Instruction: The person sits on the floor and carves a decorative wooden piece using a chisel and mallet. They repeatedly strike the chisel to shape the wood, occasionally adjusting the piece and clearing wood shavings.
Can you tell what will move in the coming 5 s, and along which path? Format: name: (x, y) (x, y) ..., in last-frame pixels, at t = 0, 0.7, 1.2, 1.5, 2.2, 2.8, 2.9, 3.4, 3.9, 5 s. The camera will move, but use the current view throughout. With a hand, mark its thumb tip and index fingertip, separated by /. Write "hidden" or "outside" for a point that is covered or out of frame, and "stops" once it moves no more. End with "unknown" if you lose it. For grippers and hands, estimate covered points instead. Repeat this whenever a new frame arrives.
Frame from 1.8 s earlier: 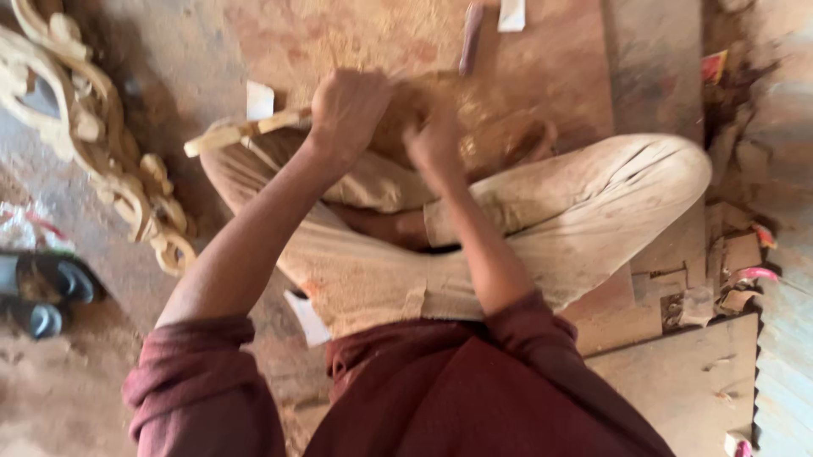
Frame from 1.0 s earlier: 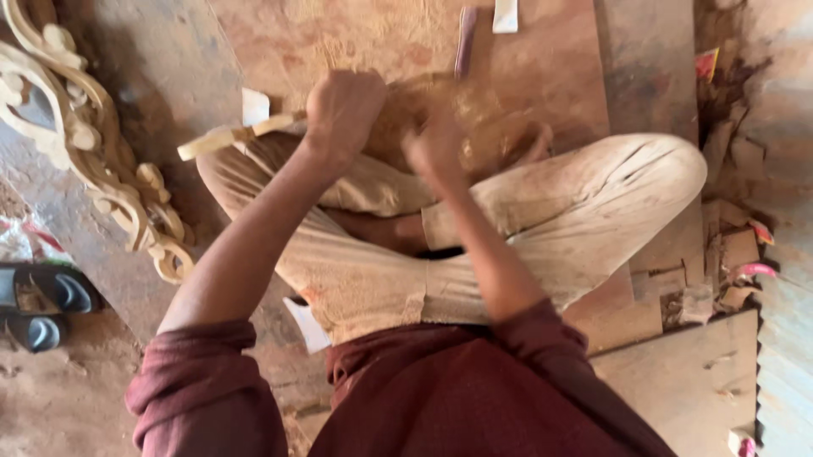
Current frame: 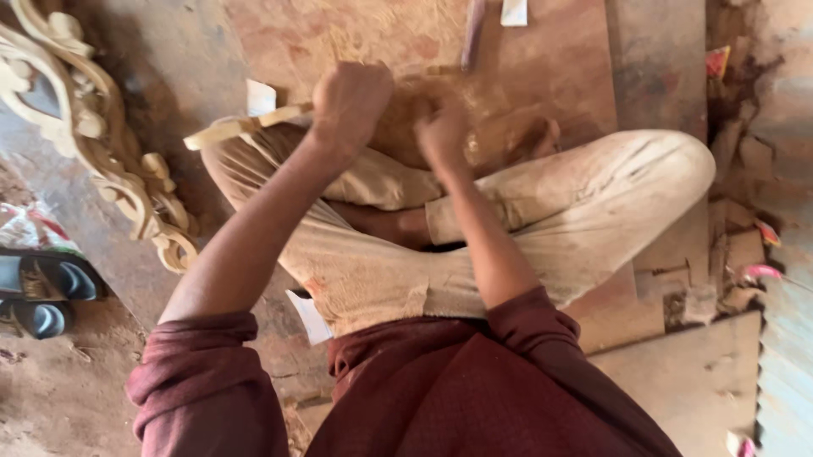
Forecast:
small folded piece of dark sandpaper: (429, 109) (438, 62) (429, 107) (435, 78) (442, 73) (440, 71) (441, 72) (444, 76) (416, 112) (433, 76)

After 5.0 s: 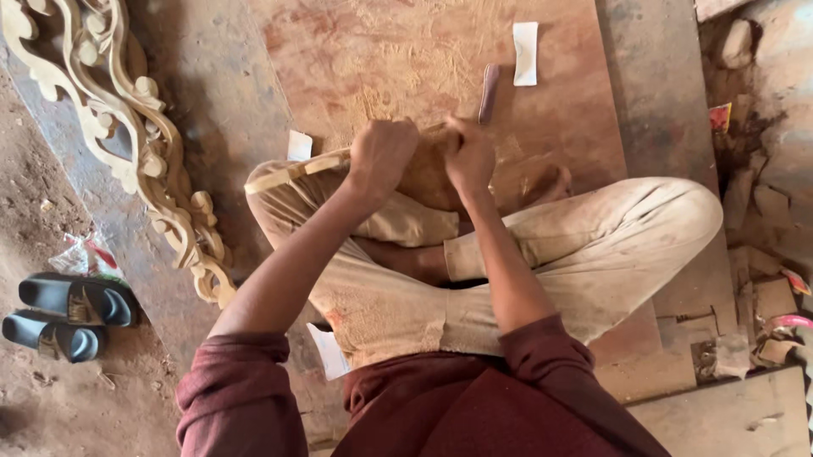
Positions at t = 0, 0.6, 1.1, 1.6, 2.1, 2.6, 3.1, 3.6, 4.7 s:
flat carved wooden ornament with a tapered tip: (396, 155) (397, 154) (392, 157) (392, 156) (397, 150) (397, 152) (394, 145) (400, 144) (357, 177)
small folded piece of dark sandpaper: (452, 131) (457, 131) (449, 160) (442, 159) (453, 121) (443, 153) (431, 146) (456, 117) (475, 121)
left hand: (398, 140)/(398, 141) (395, 137)/(396, 137) (391, 142)/(391, 139) (394, 140)/(394, 141) (396, 134)/(395, 136) (397, 136)/(398, 135) (398, 135)/(398, 134) (403, 128)/(404, 131) (374, 157)/(399, 159)
right hand: (442, 133)/(436, 121) (445, 139)/(438, 124) (443, 144)/(437, 126) (447, 142)/(439, 121) (449, 137)/(441, 113) (442, 139)/(434, 120) (440, 135)/(429, 119) (453, 118)/(444, 98) (470, 105)/(472, 90)

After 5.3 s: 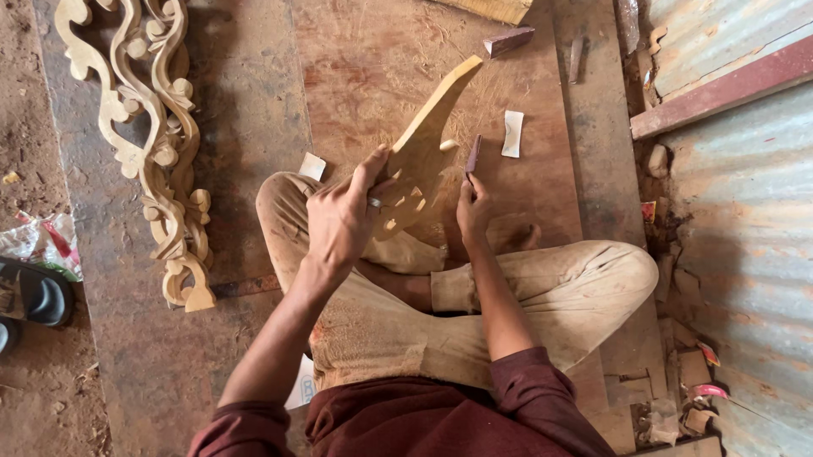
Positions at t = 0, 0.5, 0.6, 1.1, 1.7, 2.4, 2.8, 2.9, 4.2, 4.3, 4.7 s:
flat carved wooden ornament with a tapered tip: (413, 165) (414, 176) (412, 177) (358, 220) (360, 172) (401, 167) (391, 163) (381, 168) (387, 146) (383, 152) (397, 152)
small folded piece of dark sandpaper: (467, 179) (464, 180) (463, 180) (474, 160) (427, 228) (408, 248) (403, 249) (404, 248) (419, 230) (420, 228) (411, 238)
left hand: (377, 176)/(372, 150) (388, 196)/(360, 173) (386, 197)/(366, 178) (369, 205)/(399, 199) (359, 179)/(370, 177) (383, 211)/(399, 180) (389, 216)/(394, 209) (383, 217)/(396, 197) (391, 183)/(391, 170) (391, 180)/(387, 161) (414, 202)/(403, 170)
right hand: (465, 168)/(469, 158) (461, 169)/(464, 159) (461, 168)/(464, 159) (469, 164)/(464, 167) (429, 234)/(406, 220) (380, 255)/(389, 250) (374, 263)/(393, 255) (377, 261)/(393, 246) (407, 241)/(396, 236) (409, 238)/(397, 236) (391, 248)/(386, 242)

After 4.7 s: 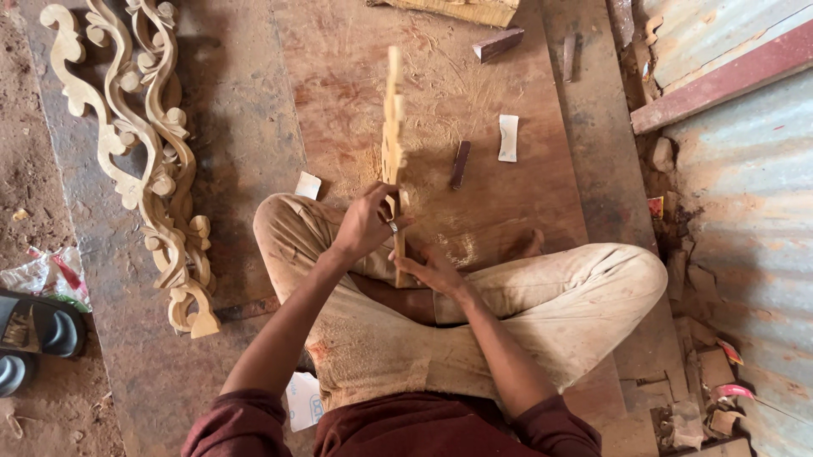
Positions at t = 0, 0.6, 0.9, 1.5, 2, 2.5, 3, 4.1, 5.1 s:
flat carved wooden ornament with a tapered tip: (394, 165) (369, 157) (372, 152) (370, 154) (372, 156) (385, 147) (368, 158) (365, 156) (362, 152)
small folded piece of dark sandpaper: (414, 250) (411, 249) (418, 245) (420, 240) (435, 199) (414, 213) (418, 231) (388, 193) (382, 202)
left hand: (414, 214)/(401, 182) (384, 201)/(378, 190) (351, 111)/(310, 70) (337, 88)/(329, 77) (376, 108)/(329, 63) (392, 108)/(343, 55) (371, 123)/(327, 71) (361, 117)/(322, 70) (367, 121)/(322, 71)
right hand: (393, 262)/(389, 255) (394, 268)/(393, 258) (401, 264)/(403, 249) (398, 255)/(418, 251) (432, 207)/(427, 204) (406, 215)/(410, 197) (413, 227)/(417, 214) (389, 214)/(391, 209) (388, 217)/(388, 215)

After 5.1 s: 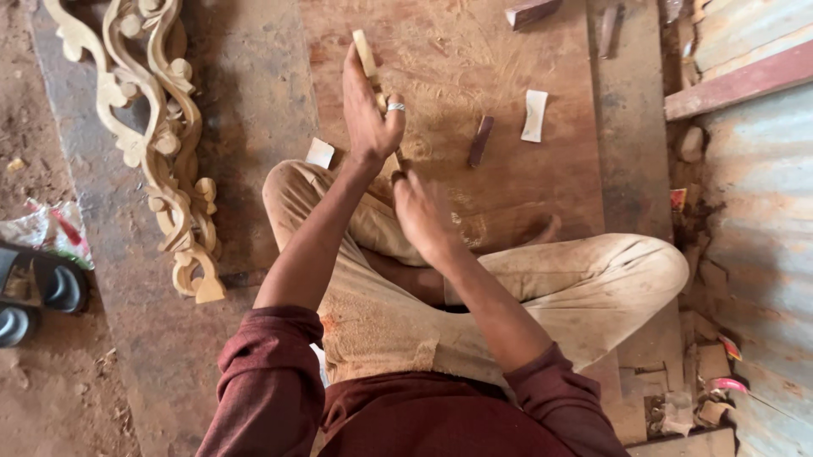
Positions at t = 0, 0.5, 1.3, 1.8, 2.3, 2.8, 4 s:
small folded piece of dark sandpaper: (399, 175) (407, 190) (403, 191) (411, 178) (406, 188) stops
left hand: (392, 86)/(348, 27) (393, 91)/(352, 34) (394, 90)/(354, 32) (397, 97)/(366, 48) (399, 95)/(360, 37) (396, 96)/(356, 43) (402, 97)/(363, 39)
right hand: (404, 191)/(404, 189) (412, 205)/(408, 186) (409, 204)/(402, 192) (416, 202)/(413, 189) (417, 209)/(412, 185) (415, 212)/(409, 194) (415, 204)/(410, 186)

